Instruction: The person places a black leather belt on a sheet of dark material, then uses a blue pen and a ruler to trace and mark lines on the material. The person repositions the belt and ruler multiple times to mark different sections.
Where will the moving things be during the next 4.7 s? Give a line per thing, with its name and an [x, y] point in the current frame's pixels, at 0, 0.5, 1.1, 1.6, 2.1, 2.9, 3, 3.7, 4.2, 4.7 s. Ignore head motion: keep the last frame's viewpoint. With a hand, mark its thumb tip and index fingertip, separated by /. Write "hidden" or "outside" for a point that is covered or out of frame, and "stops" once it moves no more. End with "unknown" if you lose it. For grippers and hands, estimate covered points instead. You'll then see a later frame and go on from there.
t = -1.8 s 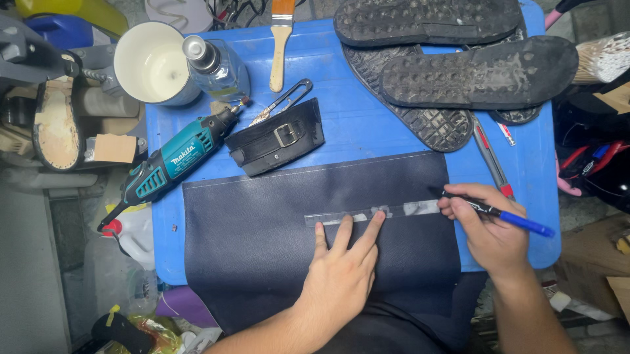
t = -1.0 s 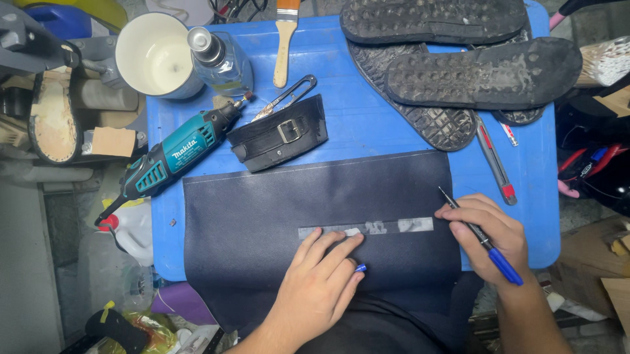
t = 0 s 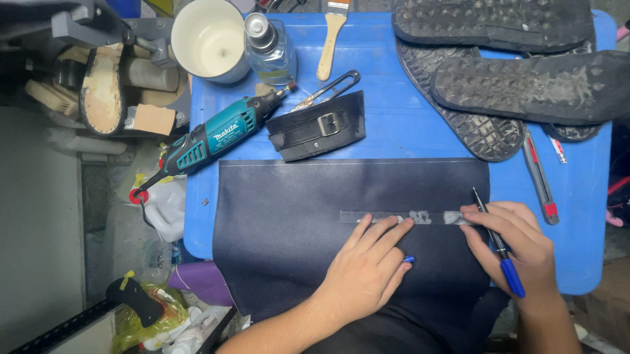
blue and black marker pen: [499, 245] [500, 244] [514, 247] [511, 246] [499, 248] [472, 265] [469, 265] [477, 238] [426, 196] [423, 196]
clear plastic ruler: [408, 217] [406, 216] [408, 219] [409, 216] [410, 216] [400, 238] [400, 239] [516, 235] stops
black leather belt piece with buckle: [317, 127] [317, 127] [317, 127] [317, 127] [317, 127] [317, 127] [317, 127] [415, 193] [394, 182] [391, 186]
small blue pen cap: [408, 259] [410, 256] [406, 257] [408, 256] [412, 259] hidden hidden [269, 148] stops
left hand: [410, 269]/[398, 258] [411, 266]/[397, 259] [407, 265]/[397, 259] [409, 264]/[397, 259] [413, 270]/[402, 260] [280, 173]/[259, 160] [313, 172]/[292, 135] [408, 216]/[416, 190] [441, 280]/[397, 211] [424, 261]/[379, 204]
right hand: [464, 228]/[468, 213] [466, 228]/[470, 211] [486, 230]/[480, 214] [479, 230]/[482, 210] [466, 229]/[469, 214] [436, 259]/[438, 235] [435, 255]/[437, 237] [442, 231]/[457, 209] [401, 201]/[398, 175] [407, 204]/[394, 177]

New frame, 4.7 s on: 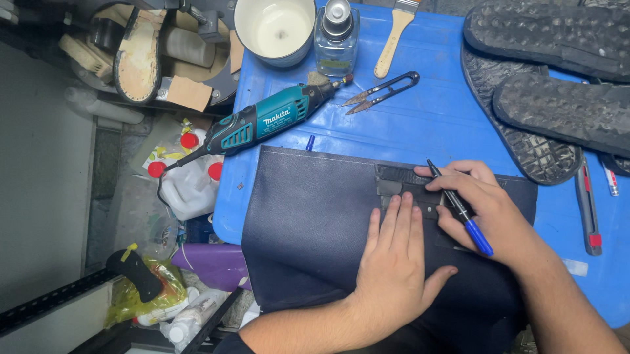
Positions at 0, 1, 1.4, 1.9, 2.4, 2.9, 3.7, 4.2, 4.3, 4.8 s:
blue and black marker pen: [460, 208] [427, 198] [428, 199] [423, 195] stops
black leather belt piece with buckle: [433, 195] [397, 186] [392, 187] stops
left hand: [453, 274]/[413, 211] [443, 277]/[410, 211] [453, 290]/[416, 220] [358, 197]/[358, 181] [357, 192]/[355, 173] [356, 192]/[354, 173] [376, 195]/[368, 163] [376, 196]/[369, 160] [375, 198]/[360, 156] [367, 184]/[371, 168]
right hand: [440, 215]/[432, 186] [411, 196]/[399, 177] [403, 196]/[399, 178] [392, 196]/[395, 174] [394, 194]/[394, 176] [391, 197]/[392, 178] stops

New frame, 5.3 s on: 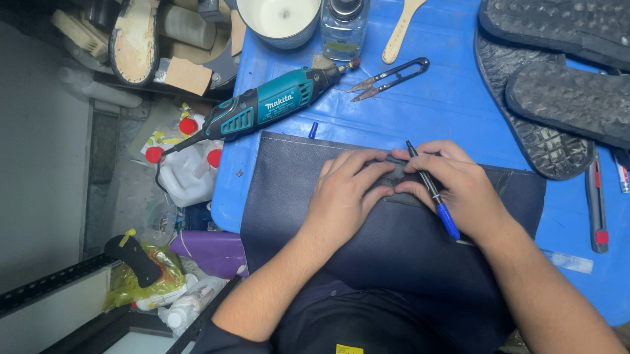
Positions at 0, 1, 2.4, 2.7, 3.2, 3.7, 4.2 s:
blue and black marker pen: [434, 192] [540, 266] [491, 233] [490, 235] [492, 235] [494, 235] [499, 250]
black leather belt piece with buckle: [406, 182] [440, 191] [443, 185] [444, 187] [444, 187] [444, 187] [437, 183]
left hand: [391, 193]/[392, 167] [400, 209]/[434, 181] [418, 215]/[438, 179] [414, 213]/[440, 178] [415, 212]/[439, 180] [411, 206]/[433, 177] [393, 185]/[413, 170]
right hand: [398, 190]/[406, 166] [511, 238]/[518, 225] [471, 209]/[483, 204] [469, 209]/[480, 206] [469, 210]/[481, 209] [470, 210]/[485, 206] [469, 230]/[486, 222]

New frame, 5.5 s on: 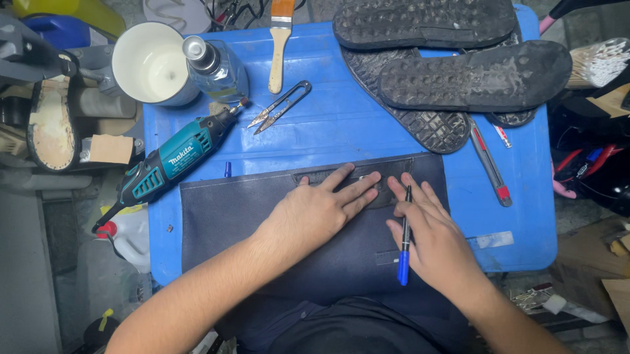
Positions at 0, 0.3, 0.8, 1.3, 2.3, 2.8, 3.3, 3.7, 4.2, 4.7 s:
blue and black marker pen: [406, 236] [432, 215] [417, 212] [416, 229] [468, 223] [443, 203] [448, 200] [438, 201] [438, 203] [435, 206]
black leather belt piece with buckle: [354, 183] [355, 184] [365, 185] [359, 184] [361, 180] [357, 174] [353, 169] [362, 181] [363, 182] [370, 184]
left hand: [336, 213]/[375, 188] [346, 212]/[374, 188] [358, 209]/[378, 187] [349, 207]/[382, 175] [351, 209]/[402, 186] [373, 218]/[404, 179] [373, 205]/[406, 178] [319, 194]/[327, 183] [326, 213]/[326, 185] [347, 202]/[364, 187]
right hand: [389, 224]/[400, 215] [401, 200]/[419, 194] [398, 197]/[415, 187] [403, 209]/[416, 206] [433, 198]/[427, 189] [405, 187]/[411, 170] [411, 187]/[418, 171] [394, 194]/[412, 176] [393, 195]/[409, 177] [392, 199]/[407, 177]

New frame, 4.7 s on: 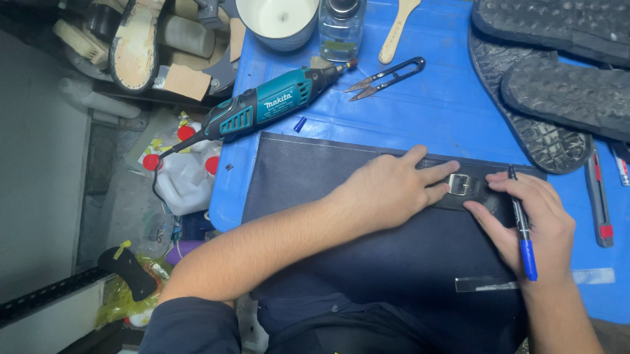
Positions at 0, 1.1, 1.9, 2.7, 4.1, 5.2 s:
blue and black marker pen: [523, 223] [527, 236] [577, 245] [566, 197] [559, 200] [553, 244]
black leather belt piece with buckle: [450, 185] [477, 183] [473, 184] [471, 195] [470, 199] [473, 201]
left hand: [420, 198]/[441, 186] [469, 205]/[475, 193] [461, 209]/[489, 187] [462, 208]/[494, 185] stops
right hand: [470, 205]/[497, 186] [481, 213]/[496, 194] [546, 212]/[547, 195] [520, 180]/[520, 170] [515, 180]/[516, 171] [500, 227]/[504, 217]

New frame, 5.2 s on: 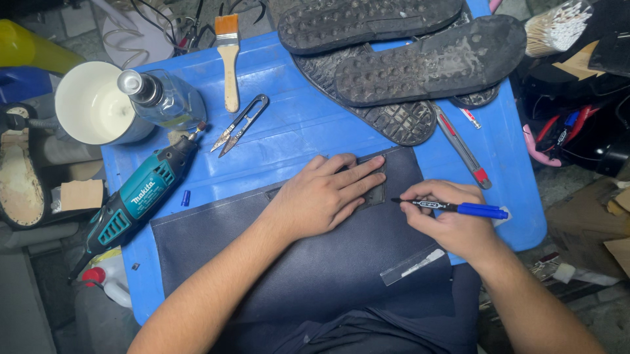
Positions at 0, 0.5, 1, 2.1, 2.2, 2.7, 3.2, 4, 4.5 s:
blue and black marker pen: [450, 206] [445, 209] [443, 209] [443, 212] [443, 212] [444, 166] [475, 238] [485, 243] [455, 216]
clear plastic ruler: [440, 253] [440, 253] [440, 253] [440, 253] [440, 253] [440, 253] [440, 253] [416, 224] [369, 217]
black leather belt piece with buckle: [367, 195] [361, 185] [359, 184] [359, 184] [359, 184] [359, 183] [314, 159] [273, 151] [273, 151]
left hand: [361, 205]/[381, 176] [356, 204]/[378, 197] [359, 203]/[380, 196] [361, 205]/[378, 197] [360, 205]/[378, 198] [358, 205]/[379, 198] [317, 177]/[340, 163] [292, 215]/[289, 207] [353, 257]/[351, 242]
right hand: [404, 208]/[404, 197] [400, 210]/[400, 199] [399, 210]/[399, 199] [399, 210]/[399, 199] [398, 211]/[398, 200] [401, 162]/[401, 153] [428, 224]/[420, 206] [426, 232]/[437, 219] [423, 197]/[429, 185]

